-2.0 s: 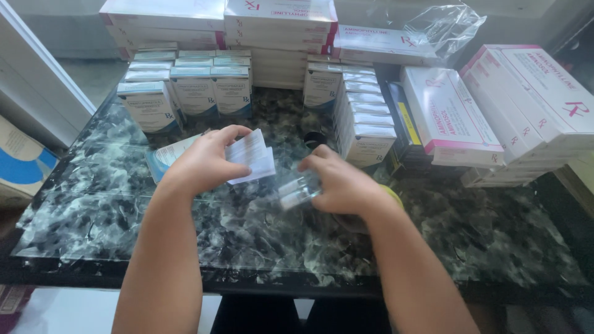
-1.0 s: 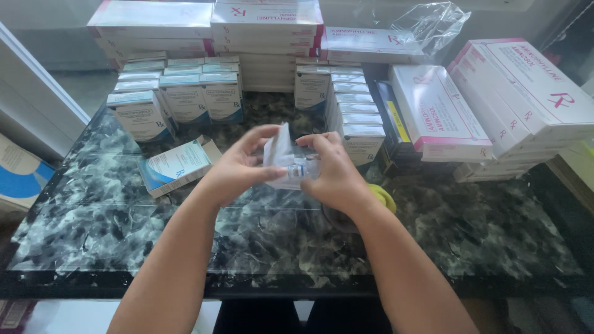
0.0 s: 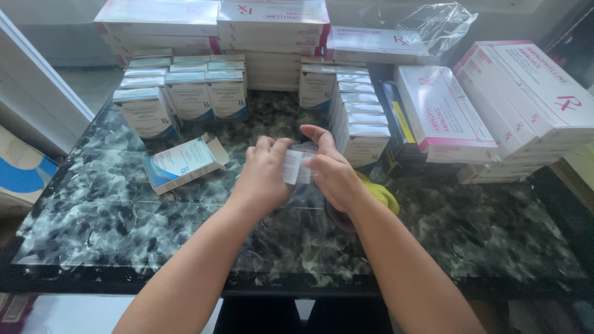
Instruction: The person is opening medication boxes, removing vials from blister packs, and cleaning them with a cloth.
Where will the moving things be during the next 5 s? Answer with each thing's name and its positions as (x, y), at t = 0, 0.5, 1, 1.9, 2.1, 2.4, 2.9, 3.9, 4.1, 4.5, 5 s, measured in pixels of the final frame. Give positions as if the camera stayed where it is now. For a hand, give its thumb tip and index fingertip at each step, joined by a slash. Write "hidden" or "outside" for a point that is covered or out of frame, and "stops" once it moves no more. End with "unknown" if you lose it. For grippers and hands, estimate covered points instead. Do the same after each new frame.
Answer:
folded white paper leaflet: (292, 166) (292, 164) (288, 153) (280, 161) (285, 172) (283, 175) (282, 178) (284, 176) (284, 176) (276, 180) hidden
clear blister tray with vials: (305, 165) (305, 166) (300, 172) (293, 181) (298, 187) (295, 188) (293, 192) (294, 188) (301, 178) (287, 179) hidden
small white and blue medicine box: (183, 164) (183, 164) (183, 164) (255, 185) (252, 182) (252, 184) (253, 187) (256, 188) (253, 188) (251, 187) (256, 188)
left hand: (288, 181)/(289, 139) (299, 190)/(276, 139) (228, 166)/(217, 108) (255, 208)/(259, 159) (264, 211)/(262, 159) (267, 213)/(265, 162) (256, 216)/(264, 165) (260, 207)/(268, 164) (262, 207)/(268, 164) (262, 210)/(268, 163) (268, 208)/(268, 165)
right hand: (308, 161)/(302, 127) (290, 169)/(298, 138) (307, 155)/(310, 142) (298, 163)/(301, 153) (301, 172)/(305, 159) (298, 174)/(304, 158) (293, 179)/(296, 159) (296, 153)/(303, 147) (304, 170)/(306, 162) (285, 175)/(288, 167) (285, 193)/(267, 170)

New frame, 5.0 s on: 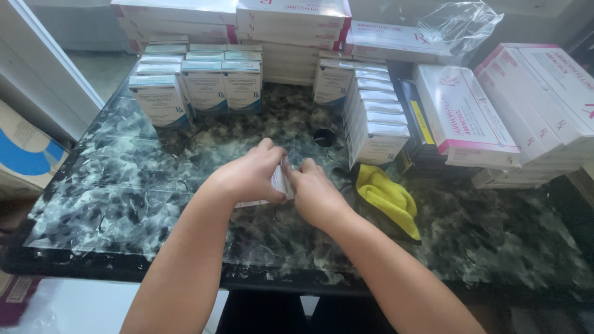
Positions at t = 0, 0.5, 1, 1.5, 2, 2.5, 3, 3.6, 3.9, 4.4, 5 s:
small white and blue medicine box: (277, 184) (285, 133) (301, 141) (303, 149) (305, 150) (307, 156) (316, 156) (301, 158) stops
left hand: (282, 203)/(282, 159) (309, 149)/(272, 102) (320, 161)/(283, 112) (312, 147)/(280, 119) (294, 135)/(285, 122) (295, 140)/(293, 123) (301, 151)/(305, 142) (287, 142)/(288, 137) (289, 143)/(288, 117) (288, 149)/(289, 138) (292, 150)/(299, 138)
right hand: (298, 188)/(281, 164) (306, 152)/(309, 127) (325, 141)/(316, 134) (328, 136)/(335, 128) (326, 136)/(330, 124) (325, 137)/(323, 133) (333, 135)/(330, 144) (322, 140)/(319, 132) (324, 140)/(318, 134) (310, 151)/(313, 143) (312, 151)/(315, 144)

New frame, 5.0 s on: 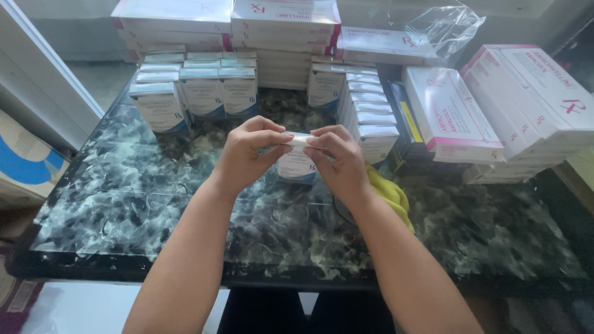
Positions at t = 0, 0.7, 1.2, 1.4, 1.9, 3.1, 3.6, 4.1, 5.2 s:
left hand: (288, 150)/(294, 137) (288, 152)/(292, 140) (293, 156)/(291, 145) (291, 154)/(292, 140) (291, 155)/(296, 142) (296, 161)/(296, 141) (297, 160)/(292, 146) (290, 157)/(293, 149) (290, 157)/(297, 146)
right hand: (307, 150)/(310, 143) (307, 152)/(303, 141) (307, 153)/(304, 141) (307, 152)/(318, 139) (308, 154)/(316, 145) (305, 154)/(312, 147) (319, 142)/(323, 144) (314, 144)/(320, 144) (321, 146)/(315, 142)

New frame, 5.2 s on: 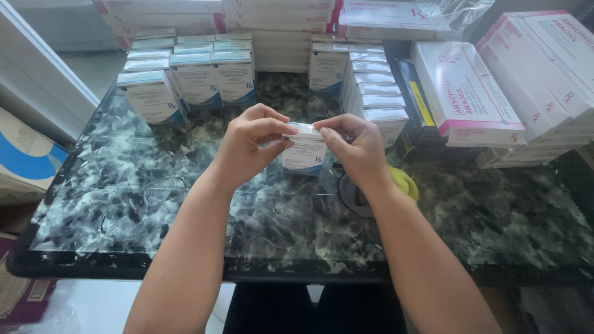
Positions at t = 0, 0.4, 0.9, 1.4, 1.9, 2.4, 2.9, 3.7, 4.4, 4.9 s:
left hand: (290, 144)/(297, 132) (292, 146)/(295, 138) (293, 145)/(298, 129) (291, 145)/(301, 130) (292, 147)/(301, 133) (291, 148)/(298, 137) (297, 152)/(299, 140) (297, 152)/(298, 142) (273, 141)/(290, 133) (284, 149)/(292, 138)
right hand: (324, 131)/(317, 127) (323, 137)/(316, 131) (325, 130)/(315, 125) (324, 140)/(309, 135) (324, 150)/(309, 133) (324, 126)/(325, 127) (322, 127)/(325, 133) (315, 137)/(317, 134) (317, 134)/(316, 133) (313, 138)/(317, 136)

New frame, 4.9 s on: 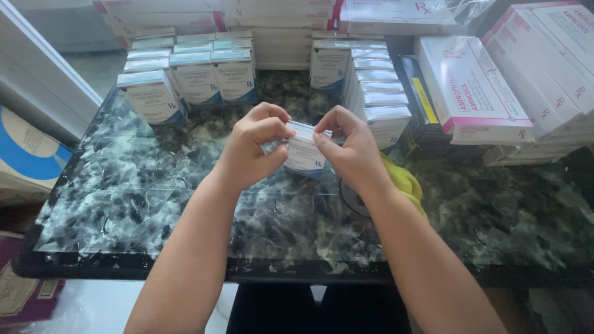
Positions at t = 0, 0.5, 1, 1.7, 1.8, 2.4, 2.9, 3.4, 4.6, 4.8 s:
small white and blue medicine box: (304, 149) (309, 146) (310, 148) (311, 150) (312, 151) (313, 151) (302, 141) (306, 97) (321, 30) (337, 55)
left hand: (285, 146)/(293, 135) (298, 145)/(308, 126) (300, 145)/(304, 129) (306, 154)/(302, 137) (307, 155)/(304, 136) (310, 152)/(311, 136) (304, 137)/(308, 120) (303, 78)/(304, 53) (275, 55)/(261, 11) (248, 71)/(226, 32)
right hand: (314, 135)/(319, 133) (337, 120)/(324, 119) (324, 123)/(322, 119) (321, 132)/(319, 129) (322, 131)/(320, 128) (328, 133)/(321, 130) (322, 136)/(319, 120) (322, 81)/(317, 59) (306, 45)/(309, 43) (352, 139)/(350, 139)

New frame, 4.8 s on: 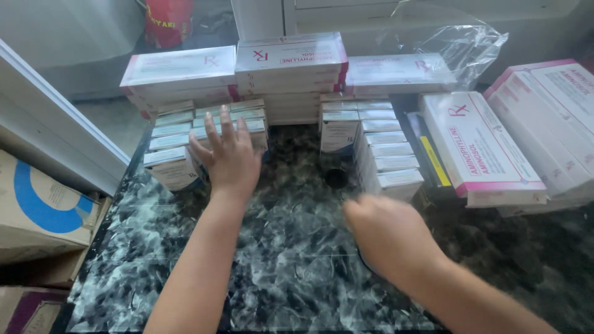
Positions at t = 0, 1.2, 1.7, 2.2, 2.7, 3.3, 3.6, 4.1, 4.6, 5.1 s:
small white and blue medicine box: (249, 133) (292, 193) (283, 192) (274, 175) (296, 186) (279, 179) (278, 178) (249, 198) (268, 192) hidden
yellow and grey cloth: (404, 275) (335, 259) (320, 263) (326, 250) (329, 248) (294, 279) (296, 279) (283, 288) (308, 239) (331, 257)
left hand: (259, 152)/(238, 123) (310, 208)/(303, 199) (310, 214)/(306, 187) (246, 175)/(281, 167) (294, 190)/(303, 183) (260, 179)/(279, 171) (273, 194)/(274, 169) (215, 184)/(267, 168) (246, 187)/(284, 171) (299, 210)/(327, 207)
right hand: (361, 224)/(360, 225) (314, 196)/(325, 187) (300, 205)/(303, 196) (282, 232)/(280, 215) (330, 185)/(333, 177) (271, 260)/(277, 203) (303, 234)/(299, 187) (272, 258)/(273, 209) (311, 208)/(317, 182) (329, 201)/(340, 191)

